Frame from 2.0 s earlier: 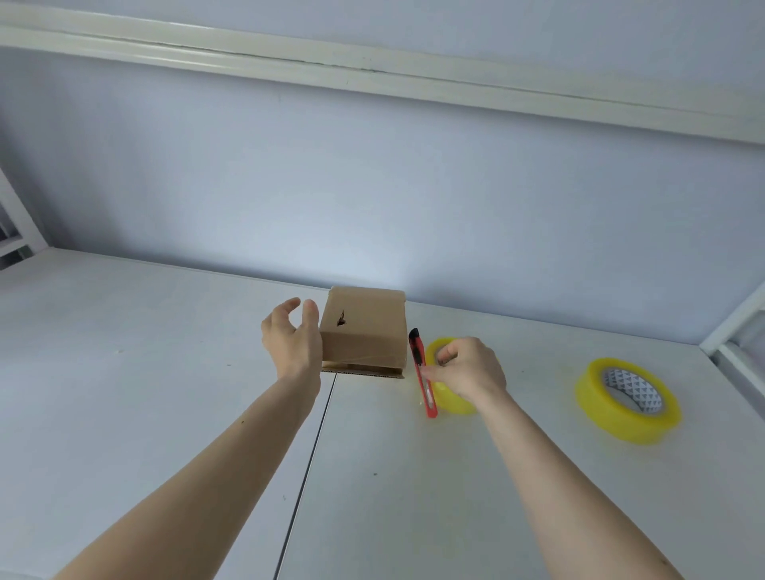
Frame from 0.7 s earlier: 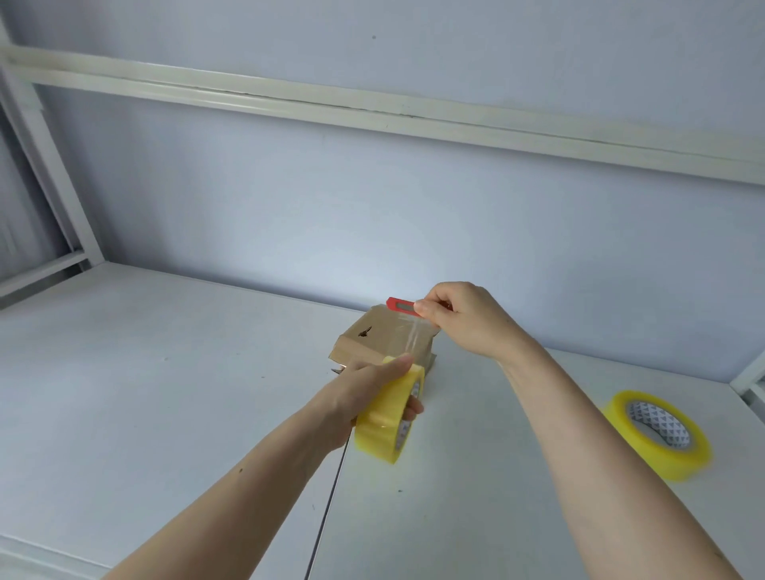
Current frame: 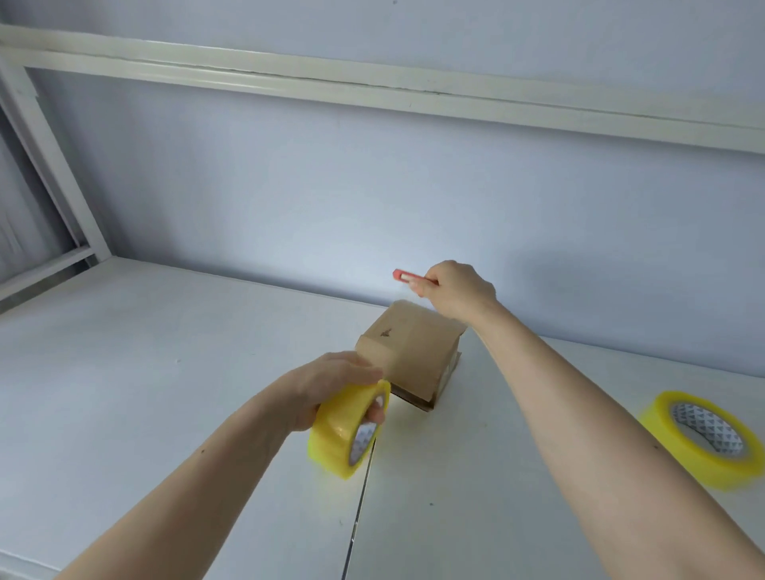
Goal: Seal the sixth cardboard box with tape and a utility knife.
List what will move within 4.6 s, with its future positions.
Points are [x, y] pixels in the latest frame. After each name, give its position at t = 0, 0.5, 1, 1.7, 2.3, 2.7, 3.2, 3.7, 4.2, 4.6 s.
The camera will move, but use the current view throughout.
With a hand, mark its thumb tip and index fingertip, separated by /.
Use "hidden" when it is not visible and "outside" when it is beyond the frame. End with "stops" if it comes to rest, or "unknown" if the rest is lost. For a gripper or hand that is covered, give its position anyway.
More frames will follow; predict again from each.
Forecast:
yellow tape roll: [349, 428] [335, 407] [339, 407] [343, 406] [345, 411] [349, 406] [353, 409] stops
red utility knife: [416, 280] [414, 287] [410, 293] [410, 292] [394, 312] [397, 314] [387, 321] [412, 323] [411, 340] [414, 349]
left hand: [384, 375]/[380, 379] [369, 348]/[365, 366] [369, 345]/[366, 369] [377, 342]/[368, 370] [379, 354]/[374, 370] [380, 354]/[378, 370] [382, 361]/[375, 361] [382, 361]/[377, 364] stops
right hand: [414, 277]/[433, 298] [415, 285]/[434, 300] [413, 290]/[428, 300] [398, 297]/[425, 297] [387, 304]/[406, 306] [380, 308]/[402, 311] [388, 318]/[402, 316] [418, 312]/[419, 336] [421, 343]/[411, 345] [423, 345]/[417, 358]

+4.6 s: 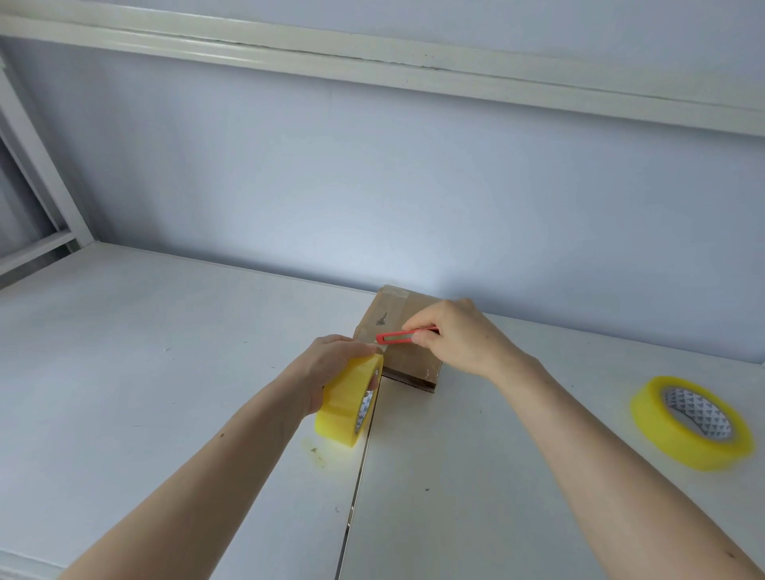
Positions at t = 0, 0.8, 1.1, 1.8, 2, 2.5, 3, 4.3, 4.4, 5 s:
small brown cardboard box: [400, 337] [404, 333] [405, 330] [405, 330] [405, 330] [405, 330] [405, 330] [417, 337] [418, 339] [419, 329]
yellow tape roll: [349, 399] [347, 403] [347, 401] [370, 397] [376, 392] [388, 404] [453, 385] [502, 400] stops
red utility knife: [410, 336] [389, 306] [385, 299] [406, 341] [397, 344] [423, 360] [504, 360] [473, 398] stops
left hand: [379, 350]/[375, 355] [372, 351]/[374, 359] [368, 356]/[369, 346] [392, 358]/[380, 331] [396, 371]/[372, 335] [406, 341]/[414, 370] [429, 333]/[464, 364] [384, 310]/[392, 306] [393, 308]/[397, 305] [384, 299]/[389, 283]
right hand: [419, 332]/[413, 345] [373, 331]/[396, 312] [391, 302]/[392, 311] [387, 329]/[435, 356] [390, 333]/[436, 354] [396, 344]/[436, 378] [450, 358]/[463, 322] [395, 294]/[394, 300] [394, 294]/[389, 295] [399, 304]/[395, 289]

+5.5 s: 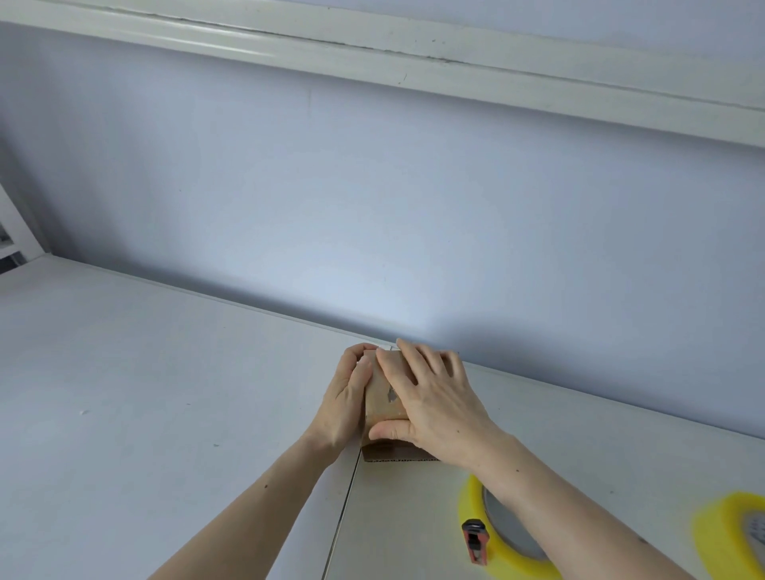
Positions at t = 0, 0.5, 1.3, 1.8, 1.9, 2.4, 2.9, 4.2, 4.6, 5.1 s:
small brown cardboard box: [409, 405] [410, 403] [413, 406] [413, 401] [413, 401] [415, 403] [415, 427] [413, 433] stops
yellow tape roll: [512, 525] [512, 525] [512, 525] [512, 525] [512, 525] [512, 525] [512, 525] [472, 497] [441, 525] [429, 548]
red utility knife: [476, 542] [476, 542] [476, 542] [476, 542] [476, 542] [476, 542] [476, 542] [577, 483] [553, 523] [476, 496]
left hand: [369, 357]/[383, 356] [370, 356]/[382, 356] [393, 418]/[376, 342] [395, 457]/[374, 340] [392, 450]/[371, 337] [391, 451]/[378, 366] [384, 480]/[370, 373] [496, 542]/[485, 505] [471, 543]/[465, 522] [473, 559]/[463, 536]
right hand: [366, 426]/[384, 352] [386, 416]/[391, 371] [406, 451]/[404, 350] [421, 451]/[403, 351] [422, 448]/[403, 350] [426, 451]/[425, 365] [451, 434]/[457, 392] [482, 423]/[476, 455] [570, 373]/[510, 404] [436, 452]/[461, 466]

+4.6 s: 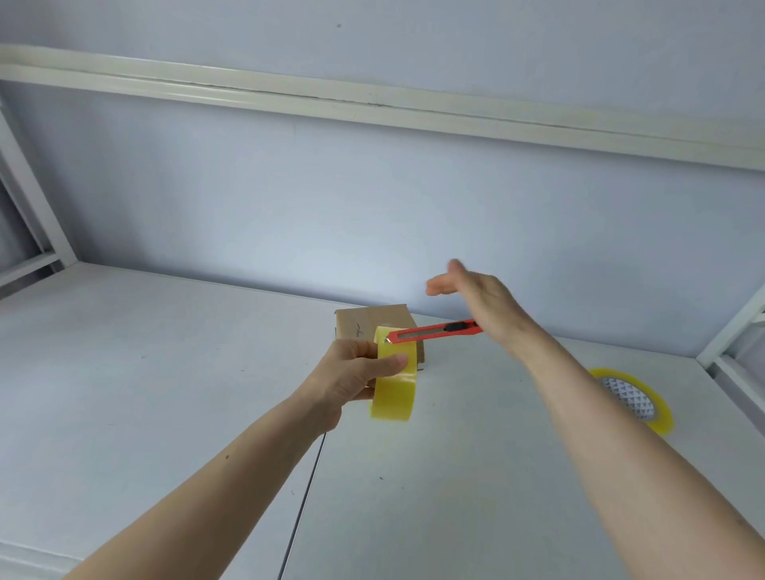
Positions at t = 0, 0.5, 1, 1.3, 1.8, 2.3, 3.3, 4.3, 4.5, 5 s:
yellow tape roll: [394, 373] [389, 388] [376, 434] [379, 435] [380, 414] [382, 415] [381, 413] [374, 419] [368, 418] [344, 389]
red utility knife: [440, 330] [403, 325] [411, 273] [397, 260] [378, 272] [378, 282] [362, 278] [444, 344] stops
left hand: [406, 360]/[405, 359] [407, 368]/[405, 368] [394, 367]/[391, 374] [385, 366]/[386, 380] [383, 349]/[382, 370] [387, 350]/[382, 371] [383, 346]/[379, 369] [382, 364]/[383, 377] [379, 362]/[380, 377] [368, 338]/[367, 352]
right hand: [448, 263]/[425, 292] [386, 322]/[402, 332] [379, 273]/[397, 283] [367, 264]/[387, 272] [351, 283]/[370, 286] [350, 303]/[362, 304] [341, 295]/[367, 314] [380, 376]/[361, 319] [379, 380]/[362, 317] [367, 364]/[353, 316]

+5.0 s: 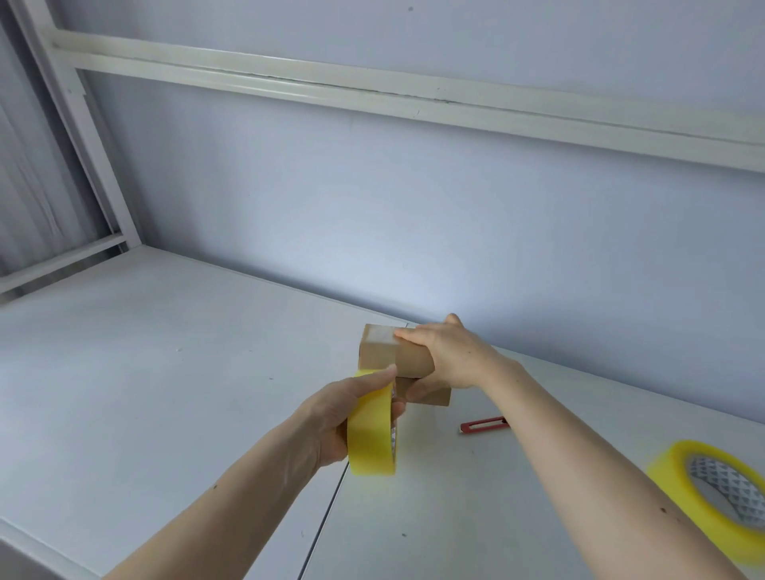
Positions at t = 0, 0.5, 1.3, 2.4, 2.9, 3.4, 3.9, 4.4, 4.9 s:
small brown cardboard box: [405, 364] [407, 365] [407, 349] [406, 345] [405, 344] [401, 341] [402, 341] [402, 339] [417, 310]
yellow tape roll: [372, 423] [377, 407] [375, 423] [374, 417] [378, 405] [379, 386] [378, 383] [373, 382] [375, 390]
left hand: [404, 374]/[402, 385] [403, 361]/[373, 366] [399, 366]/[386, 364] [406, 370]/[392, 371] [403, 357]/[402, 370] [398, 349]/[389, 340] [396, 343]/[392, 341] [396, 356]/[385, 343] [390, 359]/[382, 339]
right hand: [401, 394]/[392, 336] [394, 372]/[392, 336] [392, 334]/[403, 344] [395, 307]/[434, 326] [378, 307]/[402, 320] [374, 305]/[382, 298] [384, 321]/[376, 306] [392, 356]/[380, 305] [409, 314]/[407, 266]

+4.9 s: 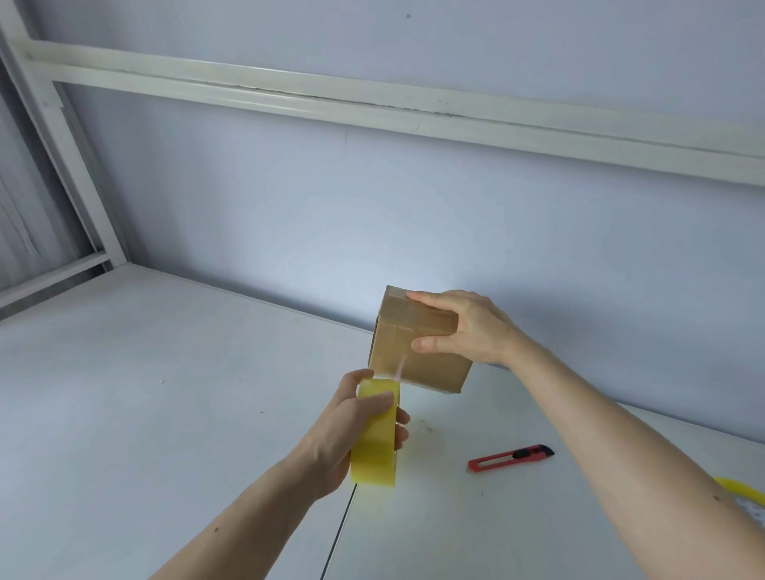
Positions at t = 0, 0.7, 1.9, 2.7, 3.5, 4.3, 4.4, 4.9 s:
small brown cardboard box: [420, 340] [408, 382] [405, 380] [404, 387] [404, 380] [404, 381] [404, 377] [407, 364]
yellow tape roll: [375, 432] [364, 455] [385, 446] [380, 455] [381, 457] [367, 458] [368, 456] [375, 442]
left hand: [392, 397]/[382, 372] [390, 399]/[382, 408] [411, 393]/[403, 401] [398, 409]/[390, 415] [405, 411]/[404, 419] [390, 400]/[390, 414] [388, 399]/[386, 410] [396, 383]/[374, 374]
right hand: [411, 345]/[408, 291] [399, 347]/[411, 356] [394, 327]/[394, 342] [386, 332]/[391, 349] [415, 419]/[396, 346] [407, 389]/[399, 342] [408, 384]/[399, 341] [414, 369]/[402, 344]

